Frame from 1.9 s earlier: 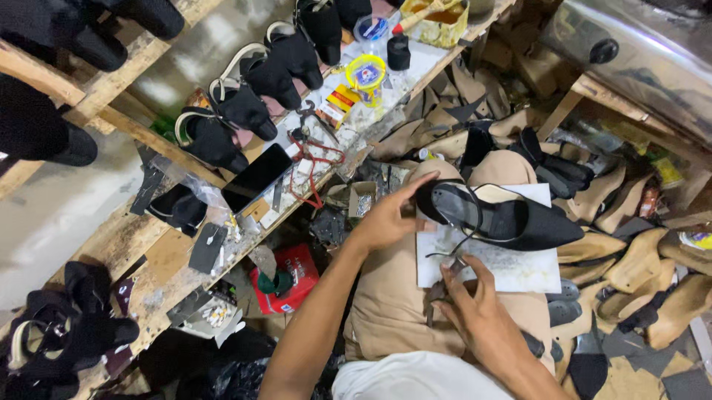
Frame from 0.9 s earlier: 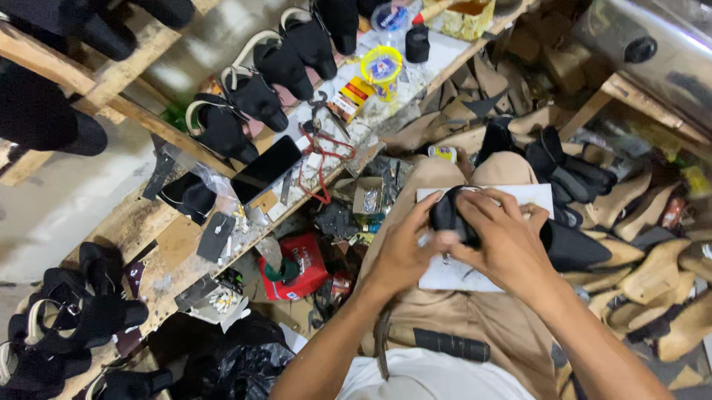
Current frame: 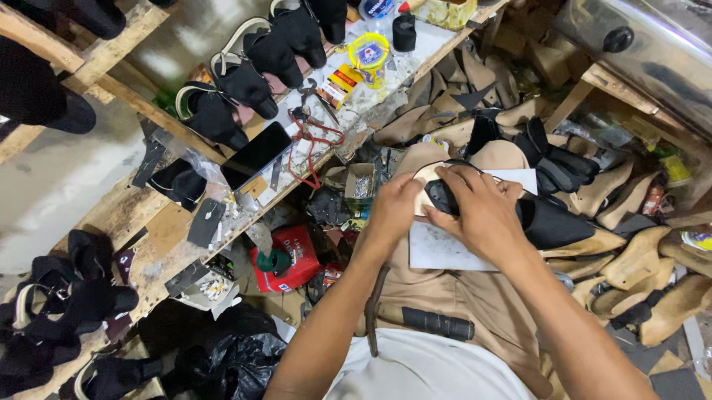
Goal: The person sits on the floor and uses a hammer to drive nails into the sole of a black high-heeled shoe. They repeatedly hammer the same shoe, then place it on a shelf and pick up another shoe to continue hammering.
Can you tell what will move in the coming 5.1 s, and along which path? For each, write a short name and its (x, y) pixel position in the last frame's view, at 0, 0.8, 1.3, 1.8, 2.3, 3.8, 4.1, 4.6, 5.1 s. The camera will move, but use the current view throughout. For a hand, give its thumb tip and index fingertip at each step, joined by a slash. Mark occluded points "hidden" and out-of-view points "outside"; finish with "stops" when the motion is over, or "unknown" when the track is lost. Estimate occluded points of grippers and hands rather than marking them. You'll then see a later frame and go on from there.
black pointed high-heeled shoe: (512, 213) (496, 191) (490, 199) (490, 199) (497, 204) (496, 206) (507, 207) (497, 208) (497, 208)
hammer with black-wrapped handle: (405, 317) (405, 317) (405, 317) (405, 317) (408, 314) (534, 209) (479, 217) (504, 236) (514, 237)
left hand: (419, 180)/(424, 175) (378, 163)/(379, 151) (371, 180)/(373, 180) (363, 180)/(363, 181) (431, 202)/(435, 184) (449, 222)/(426, 169) (447, 222)/(428, 175) (382, 182)/(383, 173) (364, 186)/(367, 186)
right hand: (429, 215)/(442, 172) (437, 213)/(442, 154) (453, 273)/(454, 269) (434, 286)/(435, 276) (419, 317)/(418, 295) (538, 249)/(530, 258) (495, 248)/(507, 252) (509, 257)/(510, 233) (511, 258)/(514, 240)

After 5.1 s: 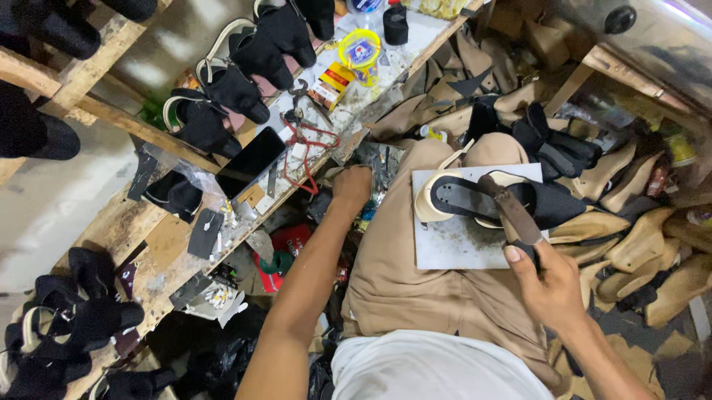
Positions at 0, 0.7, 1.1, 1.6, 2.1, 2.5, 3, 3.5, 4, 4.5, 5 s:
hammer with black-wrapped handle: (515, 230) (491, 220) (490, 222) (482, 210) (515, 250) (481, 218) (537, 246) (519, 227) (516, 211) (503, 221) (532, 230)
left hand: (361, 181)/(364, 180) (376, 193)/(385, 185) (426, 206)/(435, 194) (436, 196)/(430, 171) (435, 198)/(420, 172) (431, 203)/(417, 175) (451, 220)/(437, 170) (391, 184)/(388, 166) (360, 178)/(362, 180) (369, 185)/(365, 173) (440, 200)/(435, 179)
right hand: (513, 252)/(515, 233) (485, 238)/(491, 250) (484, 242)/(487, 240) (505, 250)/(507, 222) (497, 253)/(496, 217) (493, 244)/(493, 218) (509, 240)/(516, 233) (518, 243)/(518, 255) (515, 229)/(519, 250) (504, 243)/(508, 250) (520, 246)/(519, 213)

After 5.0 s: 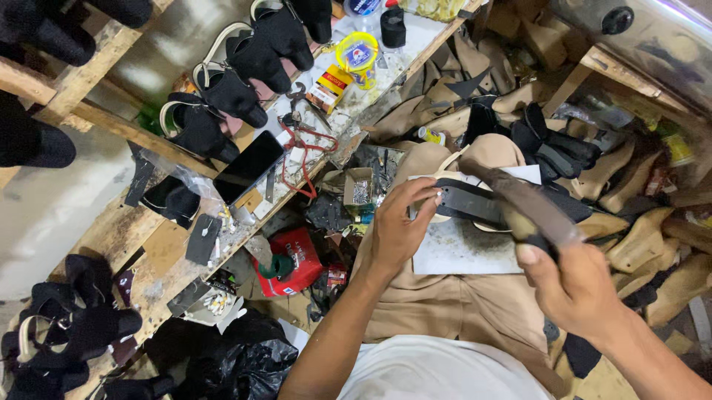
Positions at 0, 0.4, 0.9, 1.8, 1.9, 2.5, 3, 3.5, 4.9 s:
black pointed high-heeled shoe: (498, 204) (504, 200) (505, 198) (517, 207) (513, 211) (530, 208) (533, 205) (533, 205) (520, 208)
hammer with black-wrapped handle: (527, 229) (528, 244) (494, 212) (489, 230) (610, 246) (518, 228) (556, 227) (534, 227) (492, 234)
left hand: (437, 201)/(433, 180) (436, 198)/(426, 180) (436, 199)/(419, 174) (458, 228)/(434, 168) (458, 229)/(433, 167) (453, 224)/(428, 163) (368, 177)/(369, 179) (353, 177)/(354, 169) (440, 203)/(445, 176)
right hand: (516, 245)/(514, 213) (504, 252)/(504, 208) (505, 242)/(501, 208) (506, 262)/(513, 254) (506, 260)/(518, 256) (528, 251)/(523, 268) (565, 253)/(539, 271) (538, 252)/(523, 272) (501, 264)/(495, 275)

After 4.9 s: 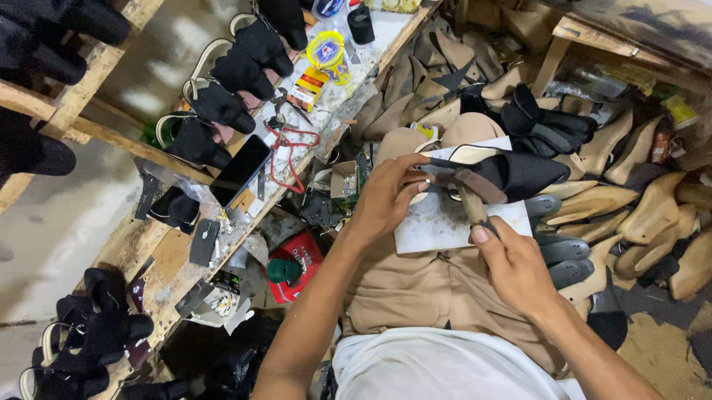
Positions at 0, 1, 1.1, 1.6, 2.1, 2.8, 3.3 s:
hammer with black-wrapped handle: (475, 209) (642, 310) (461, 214) (538, 237) (532, 197) (525, 199) (520, 216)
left hand: (423, 186)/(424, 159) (431, 205)/(411, 147) (431, 205)/(410, 148) (431, 202)/(414, 144) (358, 179)/(358, 177) (364, 172)/(363, 160) (439, 187)/(441, 170)
right hand: (485, 235)/(484, 248) (506, 231)/(502, 240) (485, 231)/(482, 238) (496, 219)/(493, 240) (524, 225)/(512, 240) (523, 221)/(514, 239) (520, 237)/(510, 248)

